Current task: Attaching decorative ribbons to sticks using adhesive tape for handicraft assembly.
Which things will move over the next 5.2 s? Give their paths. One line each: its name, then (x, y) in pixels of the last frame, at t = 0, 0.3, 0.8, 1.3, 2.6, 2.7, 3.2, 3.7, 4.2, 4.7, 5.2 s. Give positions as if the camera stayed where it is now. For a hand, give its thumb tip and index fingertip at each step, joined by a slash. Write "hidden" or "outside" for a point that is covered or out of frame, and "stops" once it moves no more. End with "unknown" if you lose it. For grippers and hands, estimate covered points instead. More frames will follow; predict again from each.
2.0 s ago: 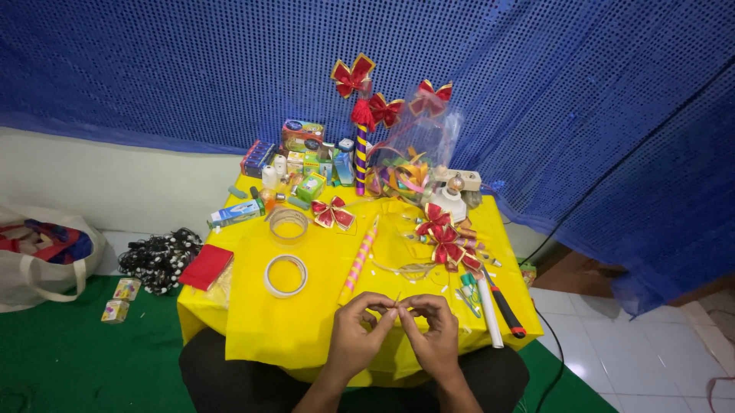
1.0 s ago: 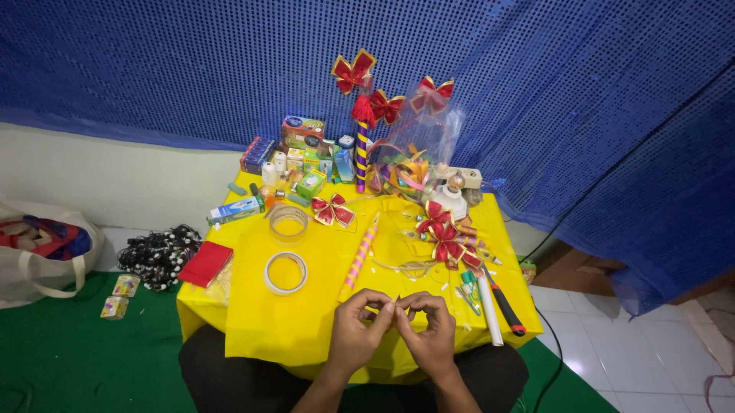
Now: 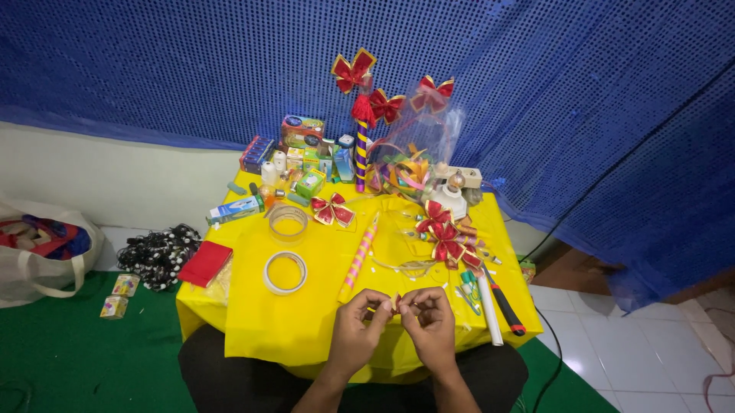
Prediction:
right hand: (402, 311)/(417, 303) (402, 312)/(412, 298) (397, 314)/(412, 296) (401, 312)/(418, 296) (399, 313)/(415, 294) (399, 313)/(415, 295) (406, 309)/(428, 290) (412, 307)/(429, 288) (406, 309)/(425, 285) stops

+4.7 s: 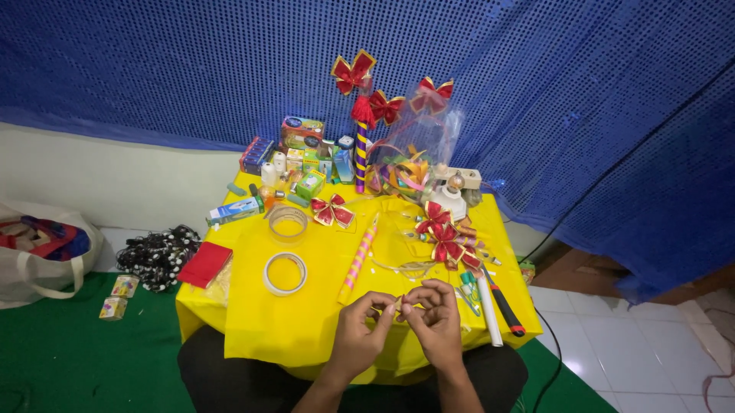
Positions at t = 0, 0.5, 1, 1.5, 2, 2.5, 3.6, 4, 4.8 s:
short brown ribbon strip: (400, 304) (401, 306) (402, 301) (398, 295) (397, 287) (409, 291) (404, 289) (402, 291) (387, 297)
right hand: (405, 309)/(423, 284) (408, 308)/(421, 286) (403, 311)/(418, 295) (404, 309)/(416, 295) (405, 311)/(410, 299) (410, 313)/(408, 300) (406, 314)/(405, 309) stops

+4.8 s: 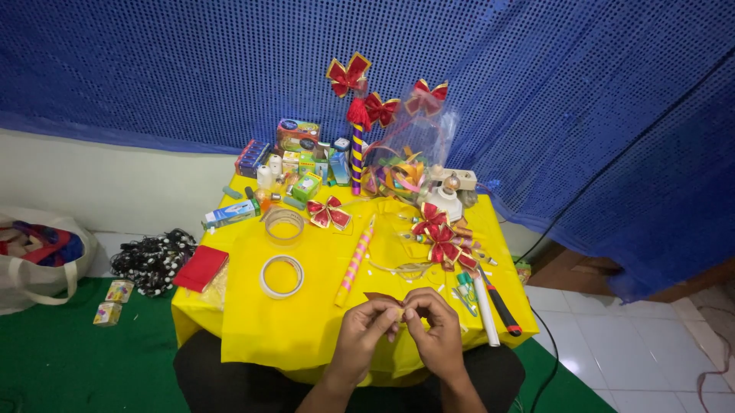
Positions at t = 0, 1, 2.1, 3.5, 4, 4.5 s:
short brown ribbon strip: (384, 299) (381, 289) (383, 289) (378, 291) (406, 282) (372, 295)
left hand: (394, 315)/(401, 313) (393, 314)/(397, 308) (392, 312)/(396, 309) (386, 306)/(390, 303) (369, 300)/(376, 298) (341, 288)/(343, 283)
right hand: (405, 314)/(406, 313) (398, 318)/(402, 303) (400, 318)/(402, 302) (407, 299)/(403, 295) (420, 286)/(416, 281) (397, 285)/(394, 283)

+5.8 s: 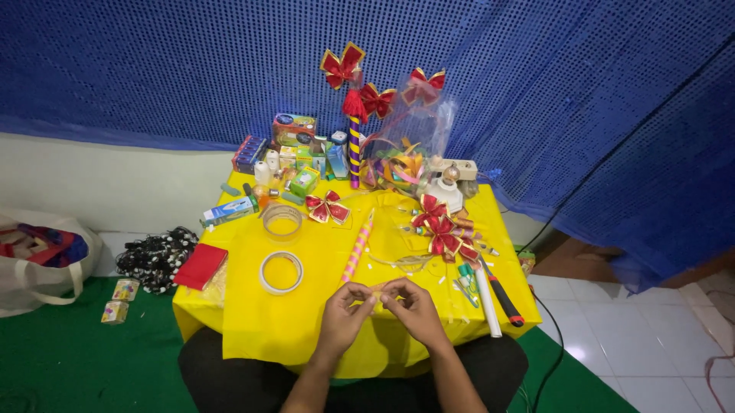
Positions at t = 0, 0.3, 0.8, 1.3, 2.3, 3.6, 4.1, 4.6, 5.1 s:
short brown ribbon strip: (378, 295) (388, 284) (385, 290) (390, 286) (387, 286) (387, 286) (378, 289) (383, 281) (390, 276)
left hand: (374, 302)/(372, 297) (372, 298)/(369, 295) (378, 302)/(380, 292) (376, 308)/(376, 299) (359, 303)/(358, 295) (342, 278)/(346, 269) (343, 281)/(345, 273) (358, 265)/(360, 258) (363, 255)/(350, 245)
right hand: (383, 300)/(382, 292) (381, 298)/(380, 294) (382, 302)/(379, 292) (383, 306)/(381, 302) (480, 258)/(483, 248) (419, 292)/(413, 278) (389, 285)/(385, 281) (393, 289)/(394, 286) (397, 283)/(400, 276)

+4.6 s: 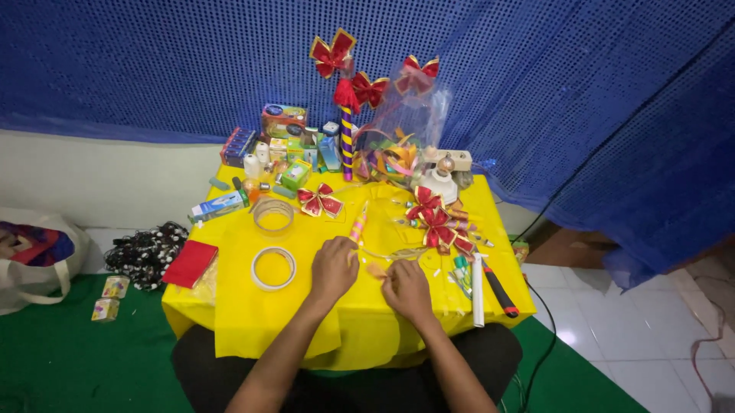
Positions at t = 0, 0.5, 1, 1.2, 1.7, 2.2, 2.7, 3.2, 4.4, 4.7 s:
short brown ribbon strip: (378, 272) (385, 267) (386, 266) (382, 263) (395, 274) (385, 266) (384, 264) (383, 263) (397, 267) (397, 267)
pink and yellow striped stick: (354, 237) (356, 239) (357, 241) (358, 242) (380, 269) (362, 258) (359, 255) (367, 265) (374, 267) (374, 267)
left hand: (353, 256)/(355, 249) (358, 245)/(345, 236) (358, 240)/(352, 234) (363, 242)/(356, 231) (381, 278)/(381, 260) (367, 267)/(365, 253) (361, 278)/(343, 259) (355, 271)/(354, 264) (355, 273)/(356, 271) (355, 273)/(356, 271)
right hand: (389, 280)/(389, 277) (393, 274)/(395, 267) (391, 277)/(392, 266) (393, 275)/(392, 265) (395, 219)/(400, 189) (379, 244)/(379, 221) (378, 280)/(374, 259) (393, 274)/(388, 257) (428, 251)/(426, 246) (467, 251)/(463, 238)

